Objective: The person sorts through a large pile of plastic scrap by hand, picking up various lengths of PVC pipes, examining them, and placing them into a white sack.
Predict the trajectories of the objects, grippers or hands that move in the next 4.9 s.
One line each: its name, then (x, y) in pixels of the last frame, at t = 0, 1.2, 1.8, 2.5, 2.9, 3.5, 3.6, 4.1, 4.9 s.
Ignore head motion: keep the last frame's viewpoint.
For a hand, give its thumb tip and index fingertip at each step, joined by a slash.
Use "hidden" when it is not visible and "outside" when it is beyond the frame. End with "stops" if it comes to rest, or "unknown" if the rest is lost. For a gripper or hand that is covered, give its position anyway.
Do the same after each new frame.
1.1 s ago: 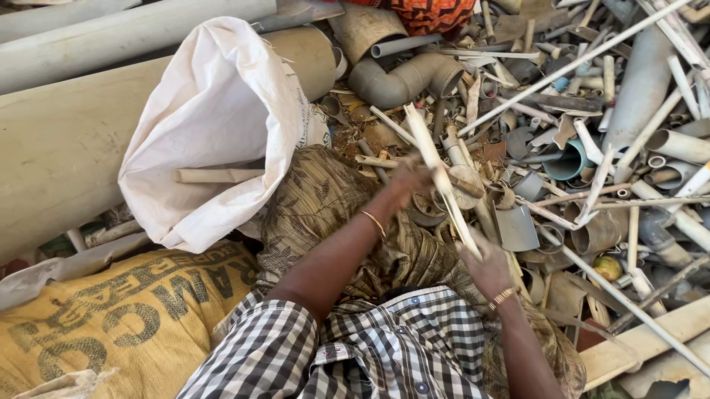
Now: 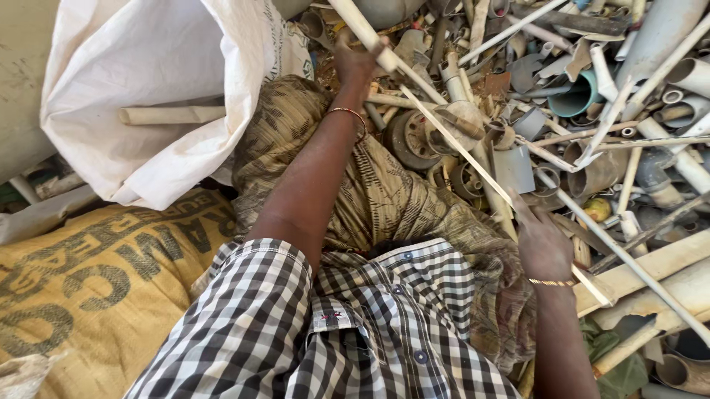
short white PVC pipe piece: (362, 29) (406, 75) (395, 72) (410, 56) (383, 46) (398, 62) (387, 58) (385, 81) (421, 78)
long thin white PVC strip: (505, 195) (508, 206) (506, 218) (483, 182) (479, 197) (439, 217) (436, 213) (478, 202) (457, 168)
left hand: (385, 41)/(358, 34) (383, 62)/(389, 53) (383, 60)/(392, 49) (419, 72)/(406, 34) (394, 65)/(384, 50) (404, 66)/(412, 75) (397, 57)/(408, 72) (400, 80)/(409, 80) (434, 85)/(428, 79)
right hand: (525, 224)/(514, 189) (532, 254)/(534, 230) (537, 257)/(538, 235) (502, 228)/(503, 200) (481, 219)/(482, 190) (442, 212)/(441, 196) (443, 220)/(438, 206) (493, 230)/(478, 194) (471, 200)/(471, 189)

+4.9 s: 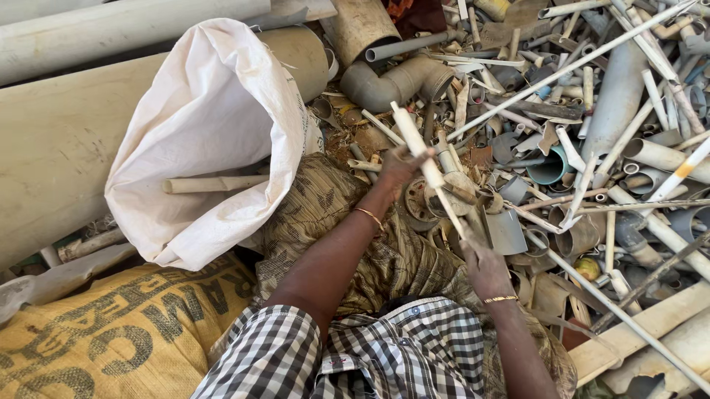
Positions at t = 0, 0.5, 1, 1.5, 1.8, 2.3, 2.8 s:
short white PVC pipe piece: (418, 147) (396, 139) (406, 155) (384, 146) (410, 146) (389, 155) (411, 166)
long thin white PVC strip: (455, 222) (464, 245) (447, 244) (459, 263) (450, 252) (471, 264) (465, 254)
left hand: (429, 153)/(423, 148) (404, 142)/(400, 143) (405, 143)/(407, 151) (387, 136)/(400, 141) (418, 147)/(421, 142) (402, 152)/(399, 152) (418, 165)/(413, 157)
right hand: (470, 250)/(469, 239) (475, 267)/(474, 257) (454, 272)/(455, 250) (465, 278)/(459, 247) (456, 266)/(453, 249) (477, 278)/(468, 248) (466, 263)/(462, 242)

